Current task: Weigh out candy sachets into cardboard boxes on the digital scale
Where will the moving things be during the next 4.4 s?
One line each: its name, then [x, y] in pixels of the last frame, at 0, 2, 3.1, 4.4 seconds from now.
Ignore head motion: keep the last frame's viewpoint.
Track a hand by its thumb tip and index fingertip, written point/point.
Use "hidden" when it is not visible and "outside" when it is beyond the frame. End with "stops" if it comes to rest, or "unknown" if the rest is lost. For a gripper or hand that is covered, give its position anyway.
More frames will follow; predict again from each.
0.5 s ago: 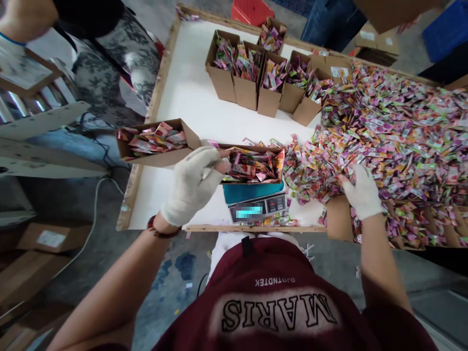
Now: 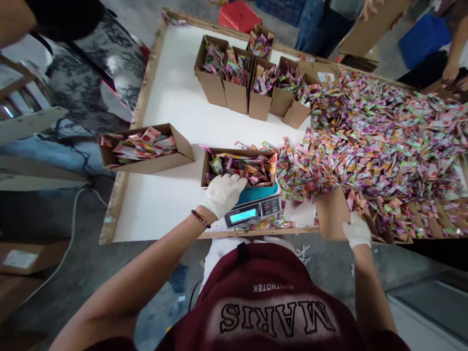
open cardboard box of candy sachets: [240, 168] [145, 164] stops
open cardboard box of candy sachets: [339, 214] [251, 172] stops
left hand: [242, 191]/[243, 186] [194, 200]/[200, 194] [252, 169]/[255, 164] [229, 172]/[230, 172]

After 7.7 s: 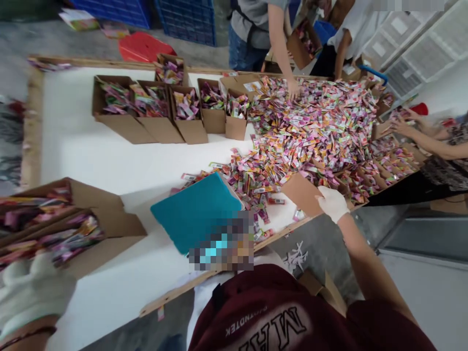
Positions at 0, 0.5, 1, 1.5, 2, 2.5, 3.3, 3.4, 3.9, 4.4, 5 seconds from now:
open cardboard box of candy sachets: [66, 249] [50, 264] stops
open cardboard box of candy sachets: [306, 194] [182, 215] [180, 229] [179, 226] [184, 221] [185, 223] [181, 228] [178, 230] [154, 248] [154, 248] [173, 239]
left hand: [122, 240]/[123, 218] [123, 253]/[133, 240] [91, 279]/[94, 262] [167, 229]/[168, 228] [168, 247]/[166, 244] [153, 241]/[157, 242] [160, 244]/[162, 245] [160, 244]/[163, 245] [119, 263]/[124, 275] [110, 282]/[114, 300] [156, 246]/[162, 248]
right hand: [305, 195]/[307, 190] [207, 224]/[202, 228] [226, 197]/[218, 185] [186, 218]/[173, 206] [201, 216]/[188, 207] [260, 175]/[253, 160] [196, 220]/[184, 213] [195, 217]/[182, 214] [253, 178]/[248, 162] [183, 231]/[168, 232] [195, 228]/[188, 233]

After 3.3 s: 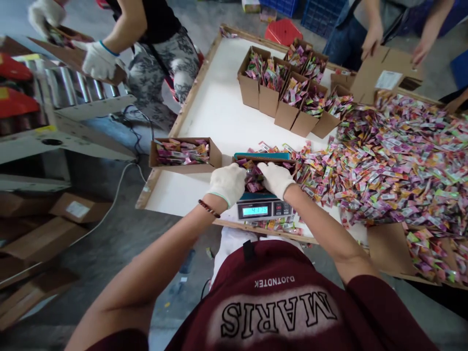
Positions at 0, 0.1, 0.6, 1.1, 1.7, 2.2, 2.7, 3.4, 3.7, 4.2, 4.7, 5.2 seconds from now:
open cardboard box of candy sachets: [260, 177] [258, 177] [258, 177] [258, 177] [263, 180] [271, 176] [233, 170] [188, 154] [180, 155] [178, 172] [185, 145] [189, 142]
open cardboard box of candy sachets: [393, 250] [393, 250] [393, 250] [393, 250] [393, 250] [393, 250] [393, 250] [393, 250] [393, 250] [322, 226] [280, 169] [263, 176]
left hand: [242, 179]/[240, 181] [241, 179]/[241, 181] [227, 174]/[223, 183] [220, 182]/[215, 194] [246, 178]/[245, 182] [259, 187]/[257, 185] [234, 193]/[239, 195] [206, 171]/[204, 171] [261, 198]/[271, 183] [193, 191]/[194, 183] [193, 159]/[194, 158] [208, 185]/[207, 179]
right hand: [266, 179]/[260, 169] [268, 176]/[259, 168] [335, 172]/[339, 156] [265, 179]/[256, 174] [268, 183]/[261, 184] [356, 184]/[358, 178] [322, 177]/[319, 172] [297, 172]/[298, 173] [281, 196]/[277, 197] [324, 237]/[325, 237] [288, 198]/[284, 192] [291, 188]/[285, 174]

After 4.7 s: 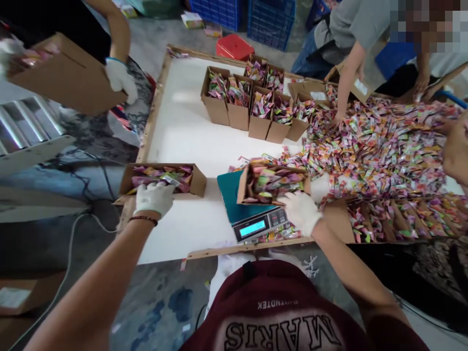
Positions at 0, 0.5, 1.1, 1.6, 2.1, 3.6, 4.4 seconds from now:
open cardboard box of candy sachets: [273, 184] [259, 195] [265, 194] [266, 192] [252, 193] [165, 223] [182, 227]
open cardboard box of candy sachets: [344, 222] [344, 222] [344, 222] [343, 221] [343, 215] [257, 181] [257, 181]
left hand: [175, 195]/[175, 193] [203, 219]/[199, 213] [239, 189]/[239, 180] [246, 190]/[243, 185] [255, 211]/[256, 212] [127, 234]/[123, 236] [251, 190]/[252, 189]
right hand: [286, 208]/[280, 203] [288, 200]/[279, 188] [293, 191]/[285, 182] [334, 206]/[338, 197] [343, 215]/[342, 207] [293, 192]/[285, 185] [270, 203]/[265, 197]

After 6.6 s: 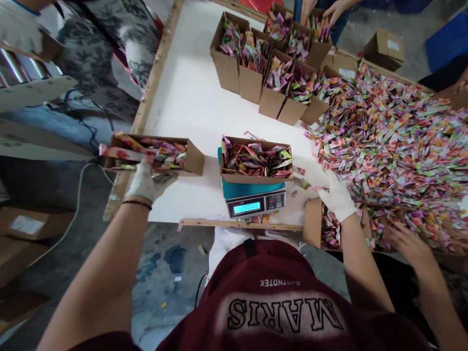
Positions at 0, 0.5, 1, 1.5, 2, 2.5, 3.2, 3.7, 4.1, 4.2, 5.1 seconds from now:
open cardboard box of candy sachets: [154, 156] outside stops
open cardboard box of candy sachets: [256, 160] [256, 162] [164, 210] [152, 175] [150, 153] stops
open cardboard box of candy sachets: [323, 224] [323, 220] [278, 163] [252, 168] [250, 171] [259, 172] stops
left hand: [150, 149]/[174, 170] [258, 181]/[260, 179] [158, 229]/[167, 225] [157, 191]/[160, 192] [161, 173]/[157, 165] [203, 214]/[202, 205] [202, 204]/[202, 197] [199, 229]/[200, 224] [211, 220]/[210, 216] [211, 217]/[211, 212] [204, 222]/[204, 215]
right hand: [316, 187]/[321, 172] [310, 220]/[311, 222] [281, 187]/[277, 187] [278, 179]/[275, 178] [261, 173]/[260, 163] [275, 175]/[265, 171] [316, 182]/[315, 171] unknown

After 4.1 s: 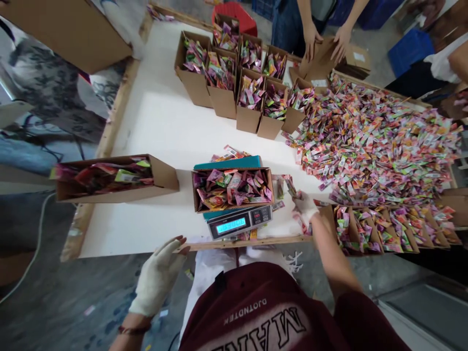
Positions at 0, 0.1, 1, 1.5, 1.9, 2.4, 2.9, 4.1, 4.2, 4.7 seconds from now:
open cardboard box of candy sachets: [233, 189] [233, 189] [233, 189] [233, 189] [233, 189] [233, 189] [233, 189] [138, 228] [108, 249] [97, 203]
open cardboard box of candy sachets: [338, 229] [338, 229] [338, 229] [338, 229] [338, 229] [338, 229] [338, 229] [317, 234] [314, 231] [235, 180]
left hand: [187, 249]/[187, 243] [187, 245]/[187, 239] [176, 253]/[177, 244] [184, 231]/[186, 219] [227, 198]/[230, 193] [232, 195]/[233, 193] [216, 209]/[214, 211] [137, 257]/[158, 246] [108, 270]/[131, 258] [101, 222]/[115, 217]

